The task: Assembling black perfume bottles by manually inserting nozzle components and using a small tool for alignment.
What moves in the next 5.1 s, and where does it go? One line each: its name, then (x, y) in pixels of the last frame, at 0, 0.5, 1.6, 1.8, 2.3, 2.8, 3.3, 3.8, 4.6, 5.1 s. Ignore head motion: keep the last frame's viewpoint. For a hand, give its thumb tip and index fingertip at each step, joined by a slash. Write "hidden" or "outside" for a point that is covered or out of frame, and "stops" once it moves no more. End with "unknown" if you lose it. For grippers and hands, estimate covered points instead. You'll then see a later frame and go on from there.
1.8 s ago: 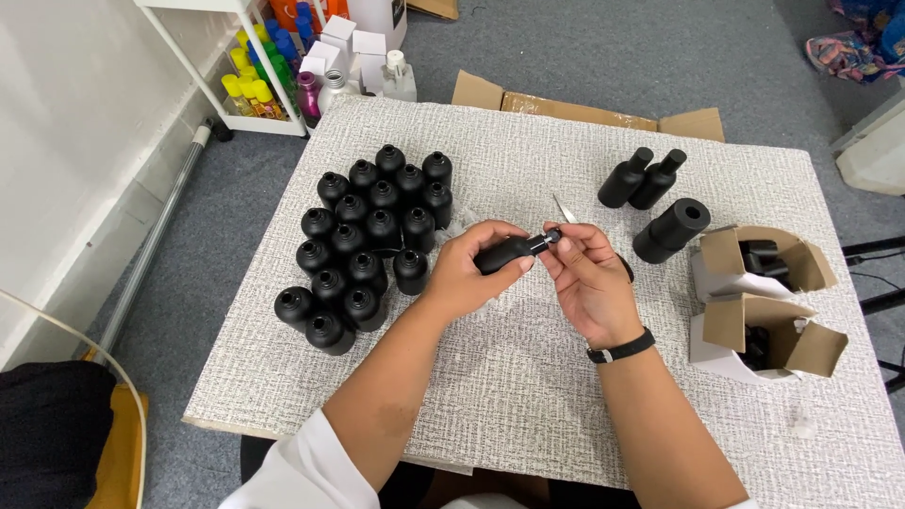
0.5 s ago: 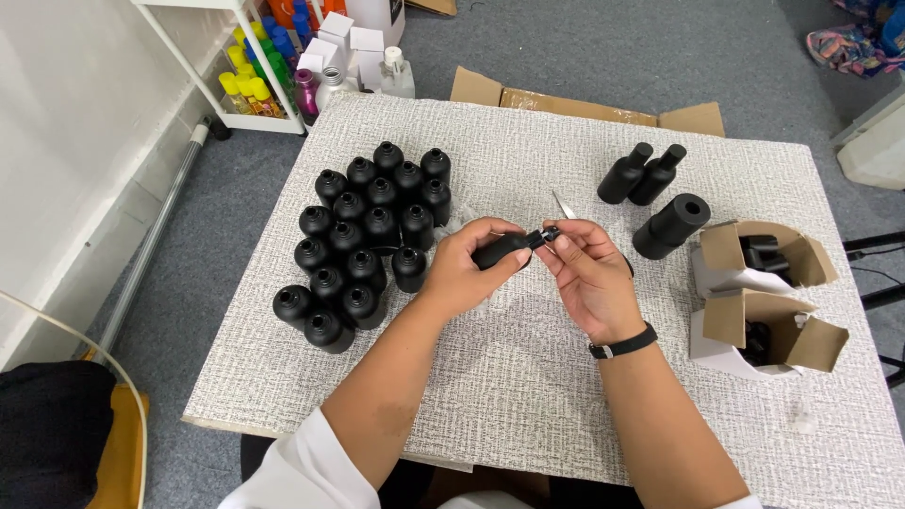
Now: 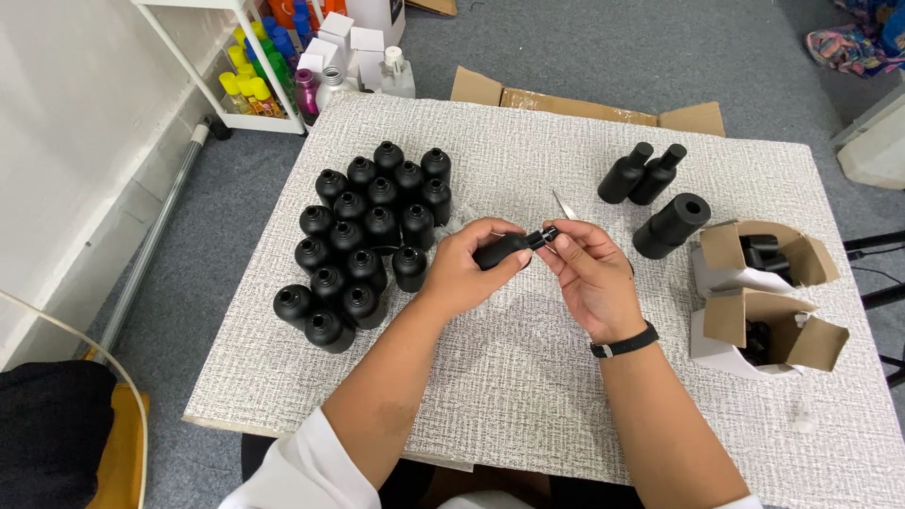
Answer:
right hand: (561, 239)/(558, 222) (557, 240)/(555, 223) (577, 231)/(567, 218) (571, 234)/(566, 220) (561, 238)/(559, 224) (555, 238)/(554, 226) (551, 238)/(555, 228) (551, 239)/(547, 228) (547, 242)/(543, 233) (546, 243)/(539, 232)

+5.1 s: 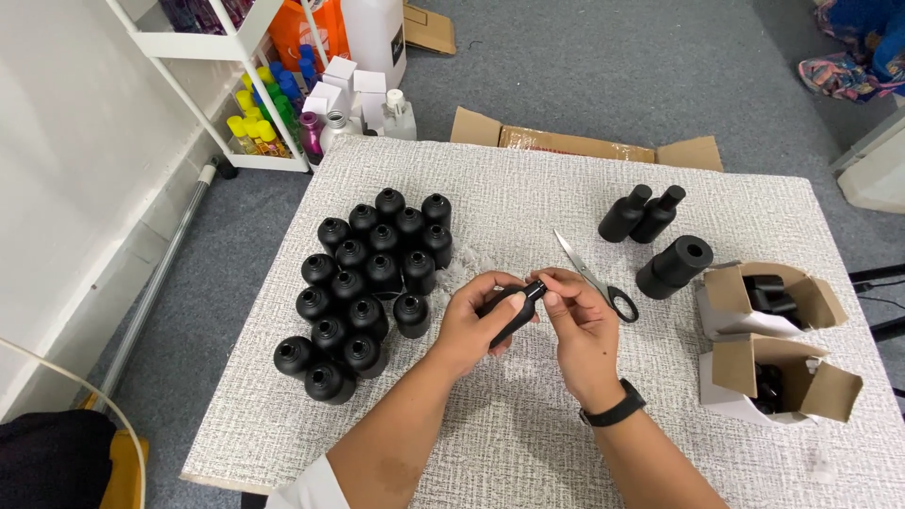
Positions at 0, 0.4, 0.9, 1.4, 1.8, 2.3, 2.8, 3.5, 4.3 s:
matte black perfume bottle: (508, 312) (512, 308) (515, 304) (524, 316) (523, 318) (516, 296) (511, 292) (510, 292) (520, 294)
small black spray nozzle: (539, 287) (544, 277) (535, 260) (546, 271) (545, 275) (528, 250) (526, 246) (522, 242) (530, 261)
left hand: (518, 298)/(525, 287) (522, 294)/(529, 281) (506, 274)/(524, 276) (522, 284)/(540, 286) (522, 288)/(542, 289) (519, 295)/(519, 261) (523, 299)/(511, 259) (499, 272)/(506, 254) (518, 290)/(526, 261)
right hand: (547, 291)/(540, 281) (550, 293)/(552, 270) (484, 348)/(550, 252) (495, 341)/(547, 263) (497, 340)/(547, 265) (506, 324)/(542, 260) (497, 331)/(541, 271) (502, 324)/(539, 267) (507, 317)/(534, 270)

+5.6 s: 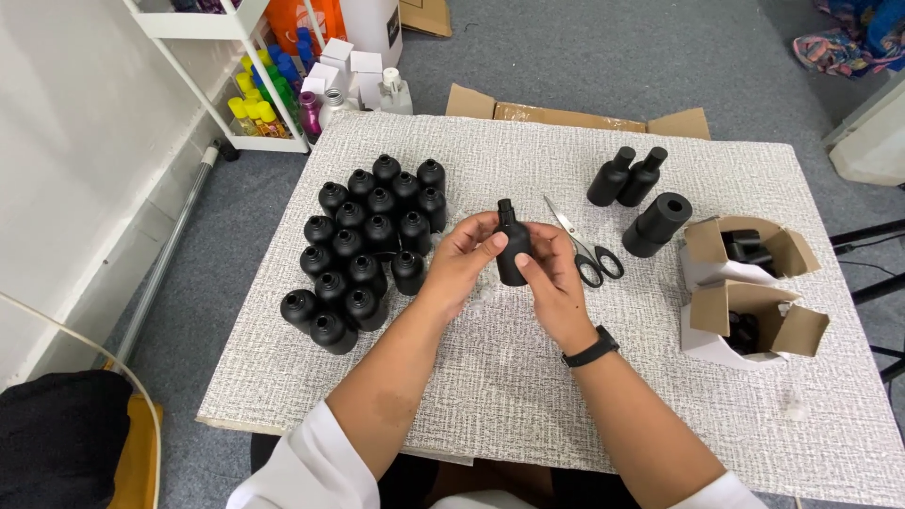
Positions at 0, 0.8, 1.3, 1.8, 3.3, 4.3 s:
matte black perfume bottle: (512, 250) (514, 252) (526, 266) (513, 262) (511, 274) (516, 261)
small black spray nozzle: (505, 206) (508, 208) (511, 222) (508, 228) (513, 243) (492, 231)
left hand: (504, 234)/(503, 216) (511, 242)/(499, 223) (508, 237)/(515, 231) (504, 240)/(509, 227) (520, 251)/(522, 234) (510, 243)/(514, 229)
right hand: (525, 253)/(526, 225) (512, 261)/(525, 226) (522, 263)/(527, 236) (512, 260)/(505, 234) (530, 257)/(507, 250) (496, 279)/(506, 251)

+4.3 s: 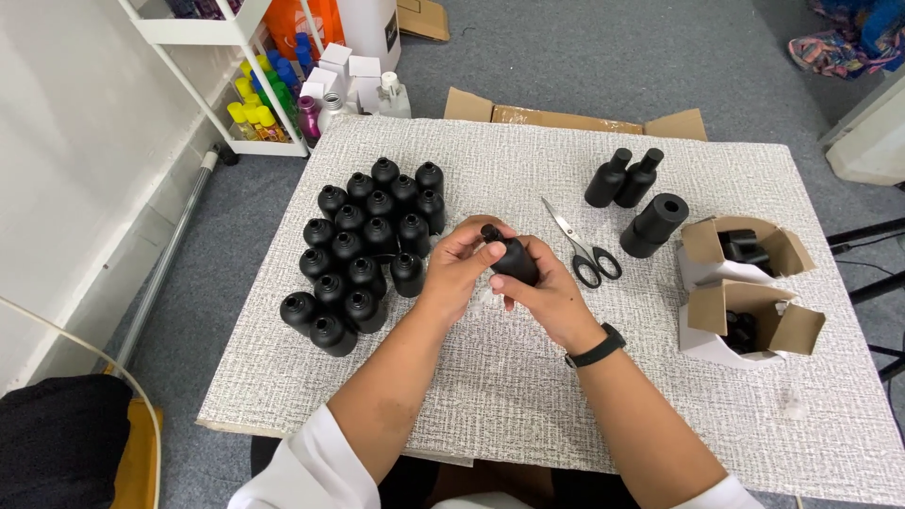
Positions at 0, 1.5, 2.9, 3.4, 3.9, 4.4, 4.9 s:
matte black perfume bottle: (513, 262) (513, 284) (522, 277) (515, 265) (509, 263) stops
left hand: (507, 244)/(511, 230) (539, 294)/(529, 270) (503, 246)/(518, 244) (513, 245)/(509, 237) stops
right hand: (494, 280)/(503, 252) (521, 252)/(499, 262) (536, 254)/(498, 273) (488, 280)/(512, 243) (494, 274)/(503, 239) (490, 275)/(501, 239) (487, 280)/(499, 242)

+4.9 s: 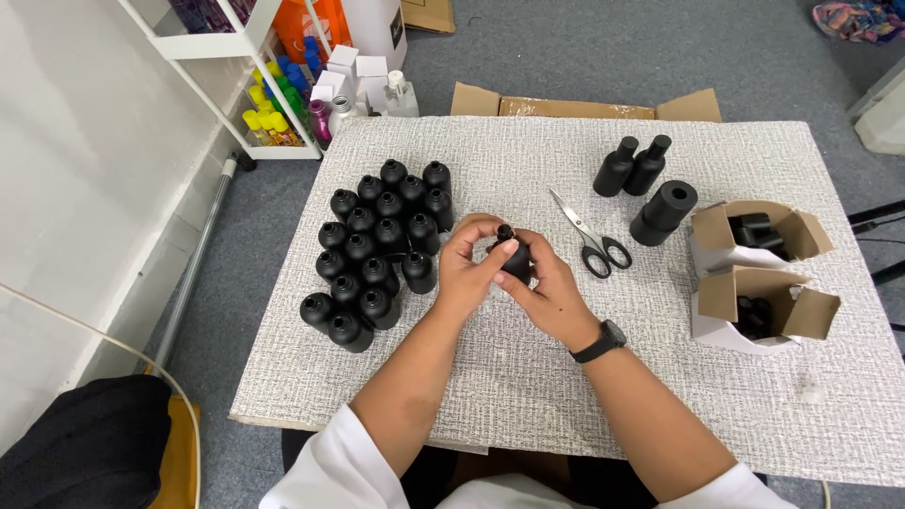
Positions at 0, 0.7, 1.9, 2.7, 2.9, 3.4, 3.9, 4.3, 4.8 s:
matte black perfume bottle: (513, 259) (521, 275) (523, 271) (520, 266) (522, 263) (523, 269) (535, 261) (523, 251) (528, 263)
small black spray nozzle: (505, 232) hidden hidden hidden (518, 237) (528, 228) (539, 219) (517, 209) (524, 221)
left hand: (518, 243)/(509, 235) (523, 255)/(514, 247) (529, 252)/(520, 249) (526, 247)/(513, 247) (526, 247)/(517, 243) (517, 241)/(519, 239) (550, 309)/(533, 207) (543, 290)/(508, 199) (546, 303)/(524, 209)
right hand: (496, 274)/(506, 236) (502, 282)/(509, 233) (504, 280)/(511, 243) (502, 270)/(513, 224) (505, 271)/(514, 218) (504, 270)/(520, 237) (549, 241)/(550, 219) (543, 238)/(515, 236) (530, 245)/(528, 222)

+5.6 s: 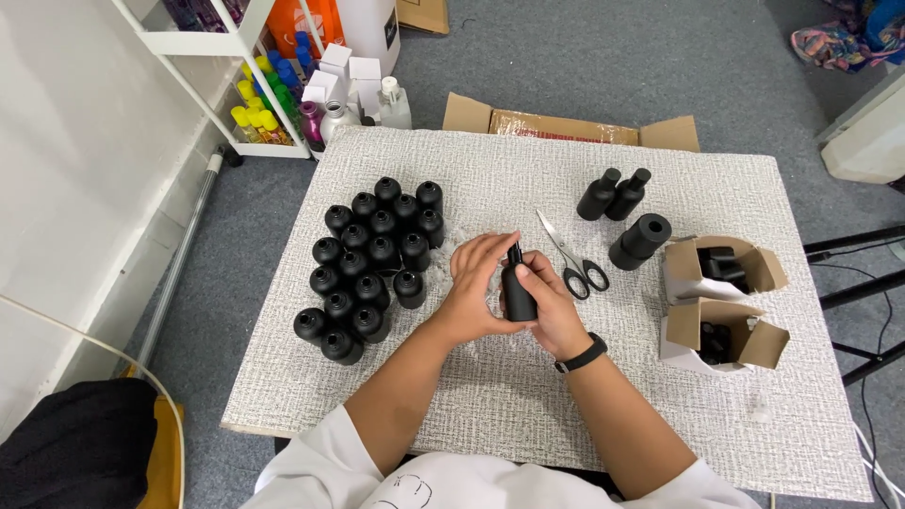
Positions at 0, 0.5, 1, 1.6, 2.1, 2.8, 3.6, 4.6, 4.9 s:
right hand: (522, 267)/(509, 265) (542, 258)/(488, 272) (527, 260)/(516, 271) (532, 258)/(506, 273) (527, 258)/(494, 267) (514, 268)/(509, 276) (519, 264)/(507, 278) (511, 264)/(504, 289) (521, 263)/(497, 285)

